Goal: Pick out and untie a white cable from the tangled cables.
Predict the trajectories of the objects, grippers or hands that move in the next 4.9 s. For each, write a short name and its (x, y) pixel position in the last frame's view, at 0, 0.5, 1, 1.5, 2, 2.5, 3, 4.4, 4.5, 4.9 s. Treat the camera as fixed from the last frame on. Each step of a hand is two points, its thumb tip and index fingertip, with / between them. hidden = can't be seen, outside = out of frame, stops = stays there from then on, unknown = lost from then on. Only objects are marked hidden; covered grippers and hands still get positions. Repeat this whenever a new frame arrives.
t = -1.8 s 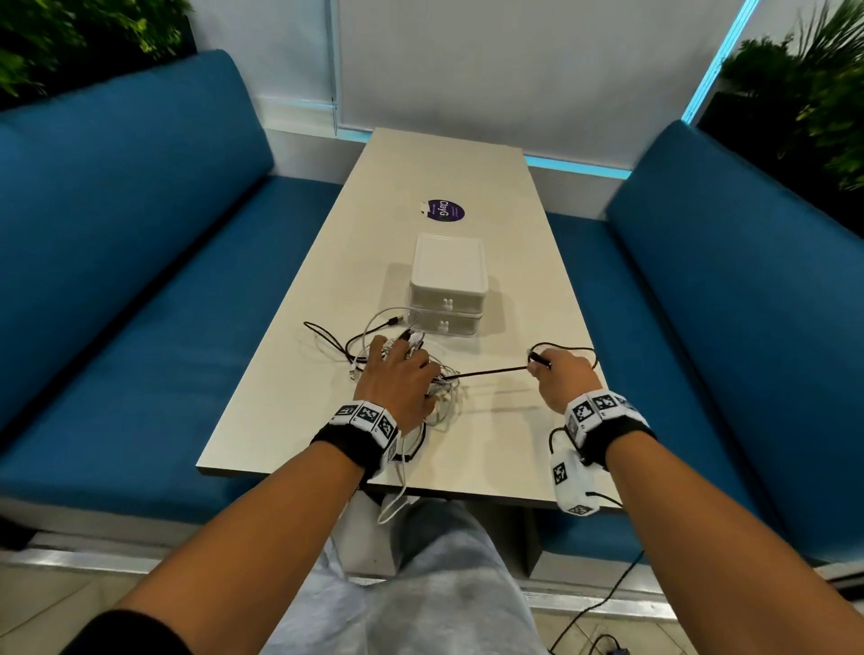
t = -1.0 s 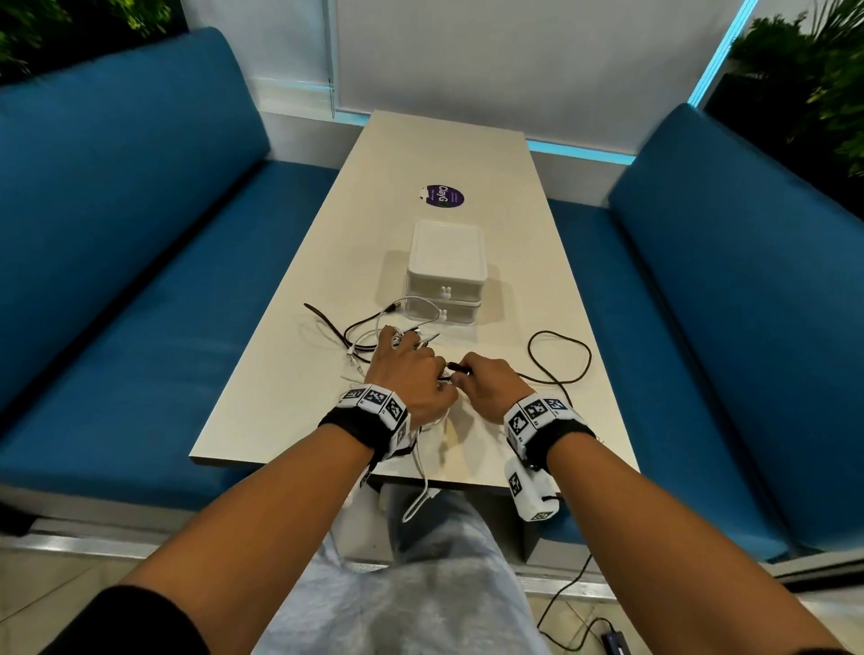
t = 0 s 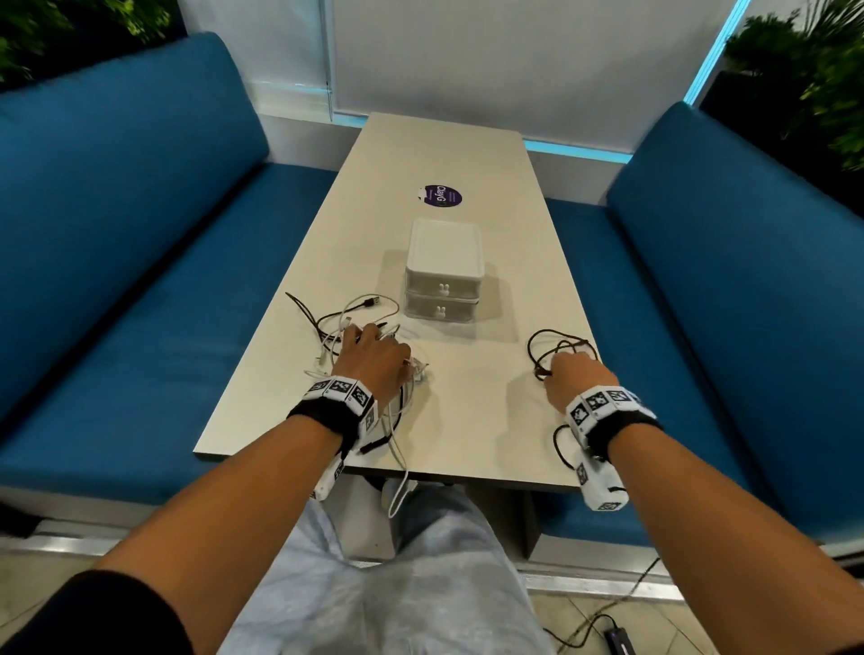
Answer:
black cable: (556, 348) (561, 369) (561, 372) (561, 370) (591, 362) (569, 369) (569, 370) (576, 365) stops
black cable: (313, 321) (313, 321) (313, 321) (313, 321) (313, 321) (313, 321) (309, 331) (473, 381) (481, 379) (473, 395)
left hand: (409, 364)/(401, 363) (409, 367)/(408, 355) (386, 392)/(408, 375) (408, 403)/(397, 397) (420, 343)/(405, 350) (396, 403)/(406, 404) (415, 420)/(417, 416) (446, 381)/(441, 399) (443, 380)/(437, 398) (444, 393)/(434, 396)
right hand: (553, 375)/(558, 376) (466, 371)/(457, 378) (444, 384)/(444, 390) (443, 383)/(448, 392) (518, 336)/(523, 348) (481, 363)/(483, 372) (474, 372)/(470, 381) (497, 362)/(502, 372) (517, 360)/(521, 369) (471, 349)/(465, 361)

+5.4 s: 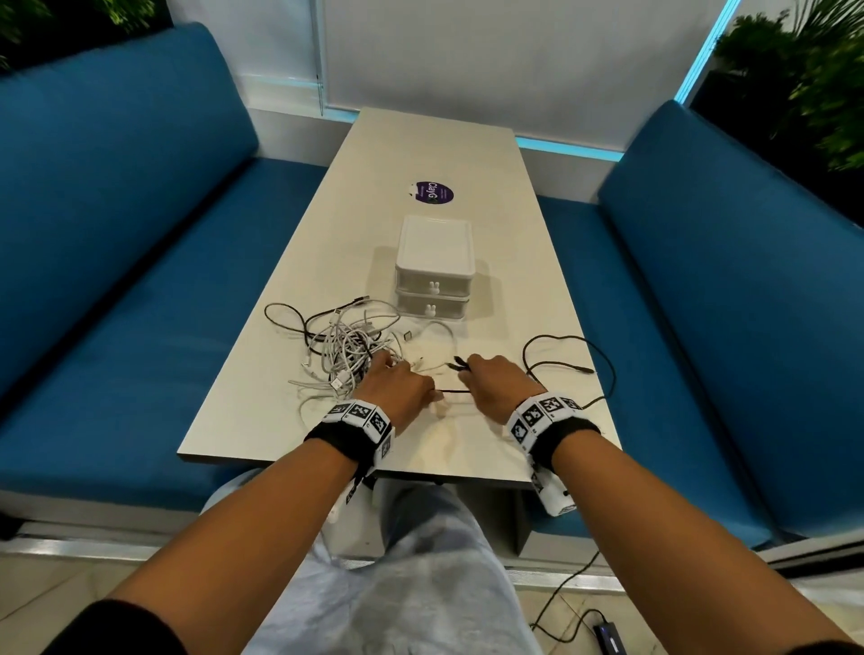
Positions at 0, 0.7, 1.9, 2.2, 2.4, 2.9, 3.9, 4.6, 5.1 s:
black cable: (454, 390) (445, 377) (441, 370) (456, 381) (473, 380) (450, 367) (463, 343) (467, 380) (498, 356)
left hand: (438, 391)/(423, 392) (428, 382)/(423, 398) (422, 379)/(425, 387) (430, 374)/(420, 381) (429, 374)/(418, 382) (430, 368)/(425, 377) (425, 377)/(416, 389) (412, 379)/(418, 379) (426, 376)/(425, 369)
right hand: (464, 371)/(475, 374) (449, 383)/(447, 390) (441, 379)/(443, 387) (474, 379)/(480, 385) (512, 374)/(516, 380) (446, 373)/(443, 386) (448, 365)/(442, 353) (499, 374)/(501, 378) (440, 372)/(444, 383)

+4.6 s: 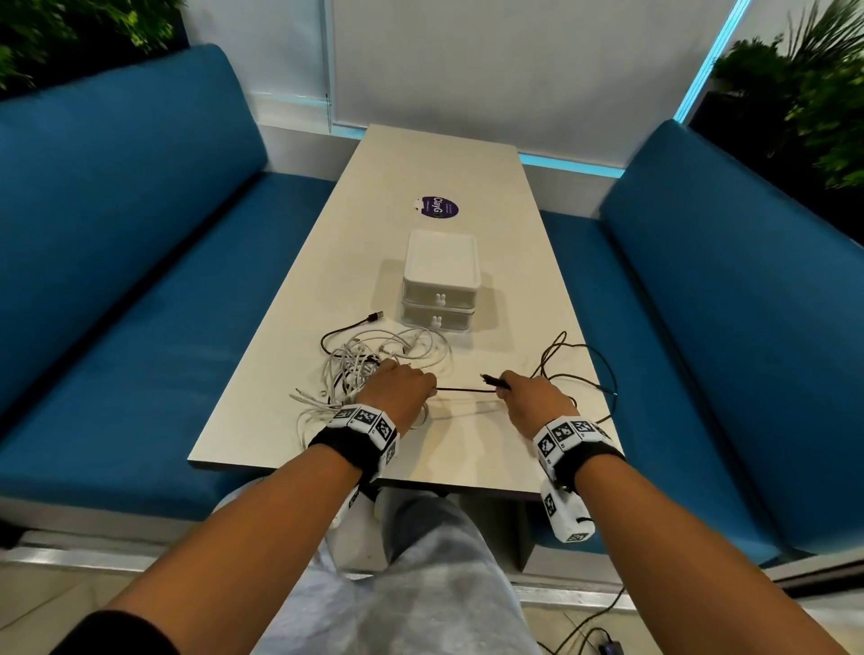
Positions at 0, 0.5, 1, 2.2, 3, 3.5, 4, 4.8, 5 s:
tangled cable bundle: (354, 370) (355, 375) (362, 374) (369, 384) stops
black cable: (473, 390) (503, 367) (517, 368) (503, 342) (519, 349) (521, 341) (519, 345) (524, 347) (531, 344)
left hand: (418, 389)/(425, 390) (432, 386)/(431, 379) (426, 383)/(427, 388) (406, 390)/(425, 380) (393, 407)/(422, 372) (407, 391)/(416, 376) (423, 383)/(416, 380) (422, 380)/(419, 375) (404, 387)/(412, 366)
right hand: (504, 385)/(506, 389) (446, 382)/(450, 393) (483, 390)/(488, 395) (464, 385)/(466, 391) (505, 383)/(513, 388) (492, 376)/(495, 381) (439, 380)/(447, 383) (447, 375)/(454, 376) (490, 363)/(496, 364)

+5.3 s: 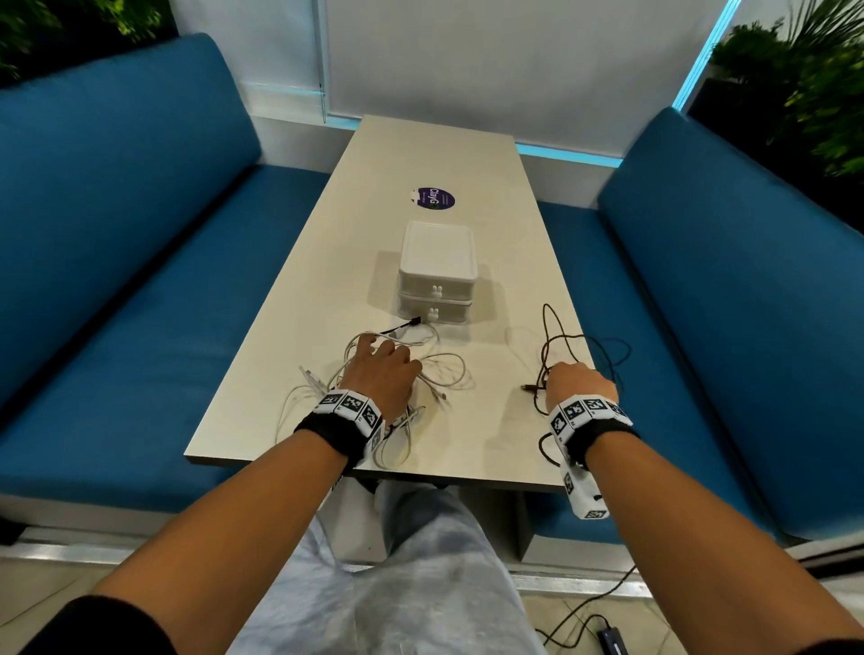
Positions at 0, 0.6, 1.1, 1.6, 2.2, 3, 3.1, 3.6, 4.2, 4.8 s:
tangled cable bundle: (370, 378) (361, 375) (361, 375) (360, 376) (356, 380) stops
black cable: (594, 359) (608, 378) (577, 369) (580, 403) (579, 403) (584, 402) (582, 401) (577, 400) (594, 398) (578, 398)
black cable: (553, 343) (560, 361) (558, 362) (484, 346) (472, 353) (511, 355) (507, 353) (441, 355) (503, 355) (456, 377)
white cable: hidden hidden hidden (452, 364) (453, 364) (471, 384) (472, 392) (437, 381) (476, 389) (448, 392)
left hand: (402, 385)/(412, 370) (414, 401)/(427, 392) (421, 404)/(429, 391) (424, 379)/(436, 382) (440, 382)/(449, 382) (436, 380)/(428, 393) (437, 387)/(430, 396) (443, 398)/(433, 399) (436, 391)/(436, 396) (430, 396)/(427, 404)
right hand: (566, 391)/(560, 395) (514, 396)/(512, 385) (575, 374)/(574, 370) (484, 352)/(484, 371) (456, 358)/(454, 380) (512, 368)/(498, 378) (503, 364)/(489, 380) (436, 365)/(436, 390) (507, 368)/(511, 379) (454, 389)/(455, 404)

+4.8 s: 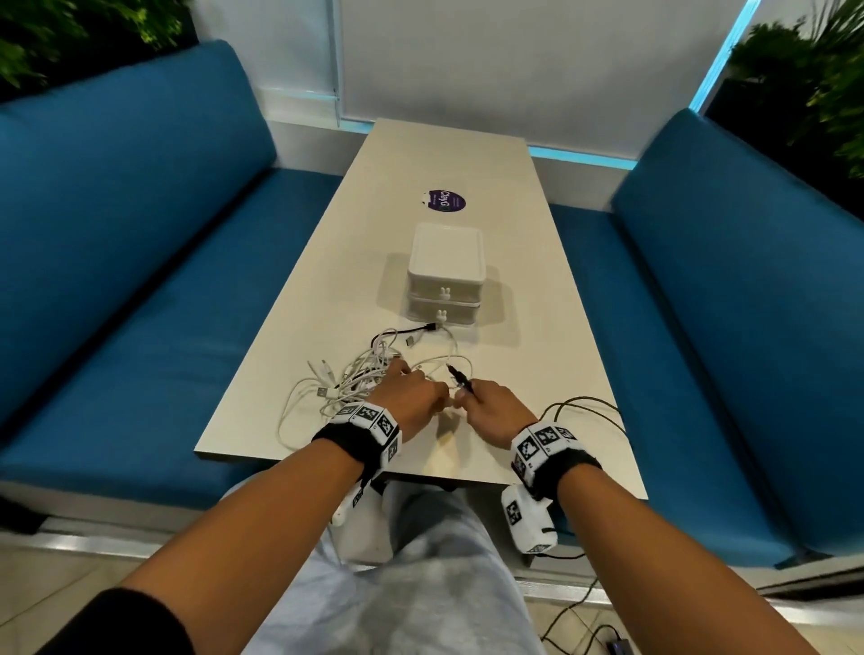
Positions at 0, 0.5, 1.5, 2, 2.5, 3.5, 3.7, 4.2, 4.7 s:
tangled cable bundle: (359, 380) (355, 379) (353, 384) (363, 388) (370, 388) (375, 390) (387, 392) (391, 397) (397, 403)
black cable: (586, 402) (599, 412) (595, 417) (593, 400) (595, 409) (611, 419) (597, 413) (591, 408) (588, 398)
black cable: (462, 380) (501, 364) (473, 376) (485, 380) (487, 365) (516, 385) (495, 364) (462, 368) (459, 387)
white cable: (454, 394) (475, 398) (458, 390) (460, 389) (471, 379) (533, 367) (505, 347) (520, 369) (514, 366)
left hand: (436, 398)/(433, 406) (437, 393)/(432, 397) (425, 389)/(433, 391) (431, 381)/(422, 390) (417, 383)/(430, 391) (408, 385)/(430, 388) (411, 390)/(430, 388) (414, 392)/(428, 389) (432, 387)/(432, 393)
right hand: (460, 391)/(461, 406) (504, 374)/(509, 377) (474, 383)/(471, 379) (489, 388)/(490, 393) (488, 372)/(488, 369) (515, 389)/(516, 395) (496, 371)/(501, 367) (461, 374)/(464, 388) (460, 394)/(467, 403)

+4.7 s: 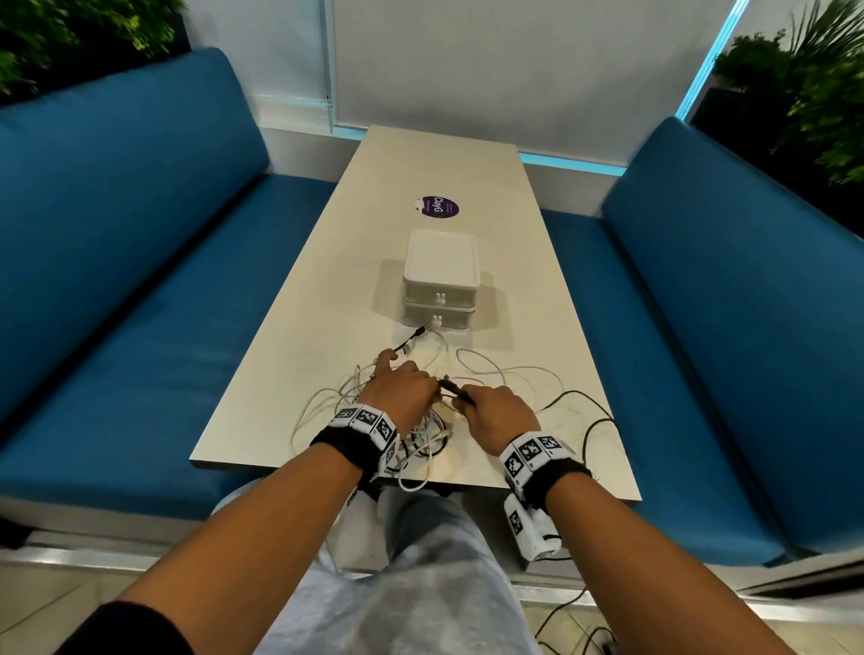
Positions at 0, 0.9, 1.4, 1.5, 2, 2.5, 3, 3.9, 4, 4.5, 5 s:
tangled cable bundle: (394, 408) (393, 406) (403, 412) (413, 409) (421, 402) (415, 392) (406, 390) (420, 388) (425, 386) (412, 392) (414, 399)
black cable: (583, 401) (585, 410) (580, 401) (584, 397) (586, 402) (584, 403) (584, 398) (589, 393) (589, 392) (589, 388) (588, 383)
black cable: (456, 392) (464, 373) (465, 383) (475, 376) (483, 375) (472, 368) (481, 369) (489, 358) (487, 354) (489, 348) (505, 342)
white cable: (510, 370) (515, 374) (514, 375) (520, 374) (528, 377) (523, 377) (533, 377) (477, 370) (477, 366) (470, 362) (478, 358)
left hand: (429, 392)/(429, 398) (424, 397)/(427, 395) (436, 390)/(435, 387) (437, 393)/(436, 384) (396, 395)/(410, 385) (441, 387)/(435, 390) (450, 406)/(431, 390) (423, 412)/(442, 390) (424, 415)/(441, 389) (438, 396)/(438, 392) (437, 396)/(415, 378)
right hand: (457, 399)/(464, 407) (466, 382)/(470, 388) (462, 389)/(470, 397) (474, 383)/(481, 392) (481, 382)/(487, 389) (471, 375)/(472, 385) (480, 376)/(483, 386) (488, 363)/(492, 370) (487, 359)/(492, 366) (489, 352)/(497, 360) (506, 345)/(511, 349)

